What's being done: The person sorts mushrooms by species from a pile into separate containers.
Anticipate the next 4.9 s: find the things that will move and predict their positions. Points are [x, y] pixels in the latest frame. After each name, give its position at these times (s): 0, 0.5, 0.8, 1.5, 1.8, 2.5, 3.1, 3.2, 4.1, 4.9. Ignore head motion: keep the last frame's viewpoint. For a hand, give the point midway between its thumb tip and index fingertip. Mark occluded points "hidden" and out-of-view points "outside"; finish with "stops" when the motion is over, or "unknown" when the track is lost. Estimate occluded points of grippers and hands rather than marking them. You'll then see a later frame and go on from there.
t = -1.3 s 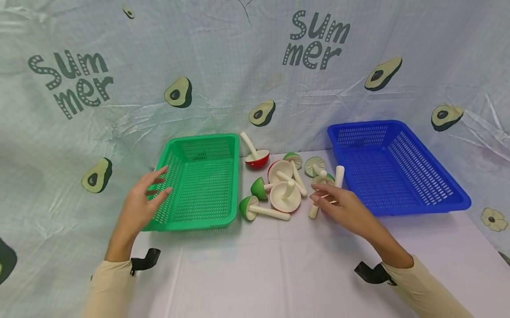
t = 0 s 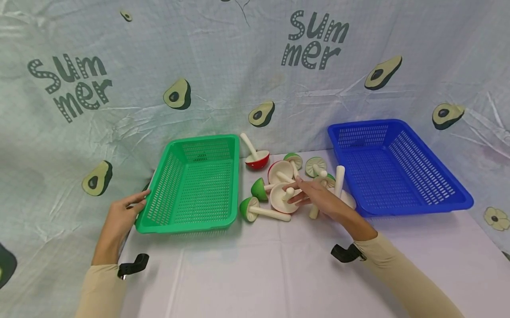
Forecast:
red-capped toy mushroom: [285, 198] [290, 200] [293, 203] [297, 206] [296, 202] [292, 194] [284, 188] [282, 188] [262, 178] [242, 174]
right hand: [287, 184] [293, 202] [297, 207] [297, 213] [295, 209] [292, 201] [285, 195] [284, 194] [266, 186] [246, 181]

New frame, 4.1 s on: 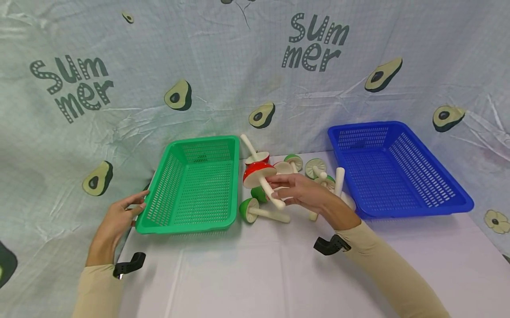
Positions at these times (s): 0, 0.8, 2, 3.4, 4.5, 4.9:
red-capped toy mushroom: [262, 179] [242, 175] [207, 178] [194, 206] [179, 198] [179, 198]
right hand: [266, 187] [246, 182] [212, 185] [199, 194] [251, 182] [280, 178]

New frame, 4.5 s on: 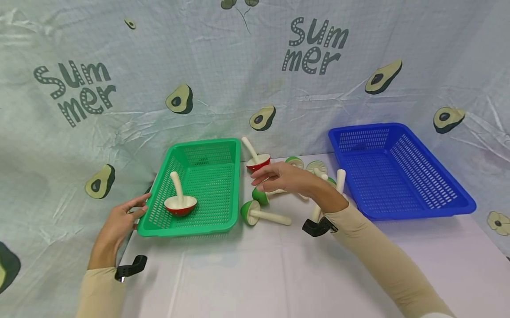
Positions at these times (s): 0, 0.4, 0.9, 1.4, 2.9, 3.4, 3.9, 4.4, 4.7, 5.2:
red-capped toy mushroom: [339, 194] [339, 194] [339, 194] [339, 200] [341, 216] [346, 222] [351, 226] [351, 228] [348, 230] [343, 233]
right hand: [252, 184] [280, 181] [318, 171] [330, 167] [341, 197] [346, 225] [359, 236] [358, 242] [356, 244] [353, 245]

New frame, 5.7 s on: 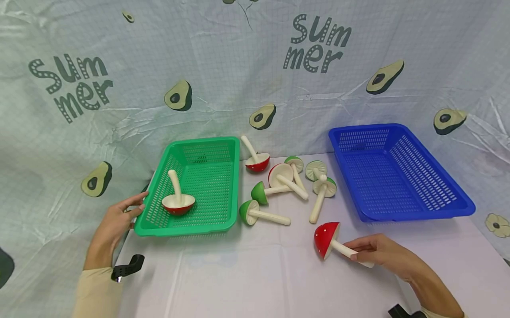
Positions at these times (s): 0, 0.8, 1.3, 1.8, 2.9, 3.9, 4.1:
red-capped toy mushroom: [334, 244] [325, 231] [311, 218] [297, 209] [267, 192] [239, 179] [235, 177]
right hand: [345, 252] [334, 239] [320, 227] [307, 218] [276, 198] [247, 188] [242, 186]

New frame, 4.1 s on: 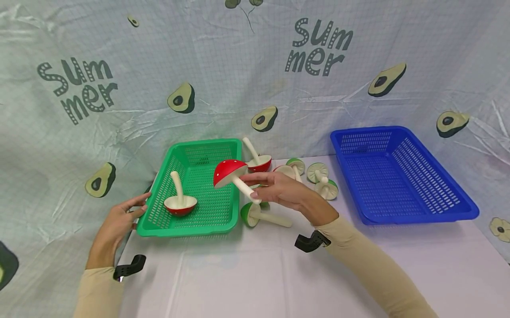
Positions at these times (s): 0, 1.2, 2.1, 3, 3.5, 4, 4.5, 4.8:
red-capped toy mushroom: [234, 178] [211, 181] [204, 185] stops
right hand: [243, 188] [217, 188] [208, 192] [215, 185] [242, 182] [267, 177] [277, 180] [279, 182]

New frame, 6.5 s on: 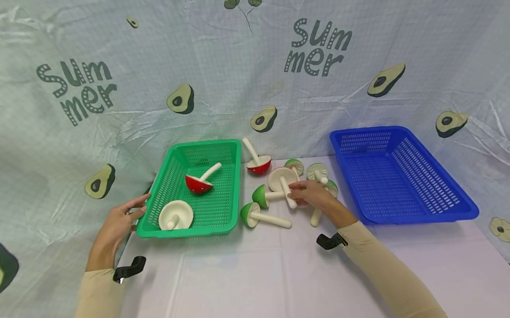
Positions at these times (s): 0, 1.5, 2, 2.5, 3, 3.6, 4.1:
red-capped toy mushroom: [284, 184] [283, 180] [279, 177] [272, 172] [261, 170] [245, 171] [237, 173]
right hand: [285, 190] [285, 186] [281, 183] [275, 180] [264, 179] [250, 181] [240, 183]

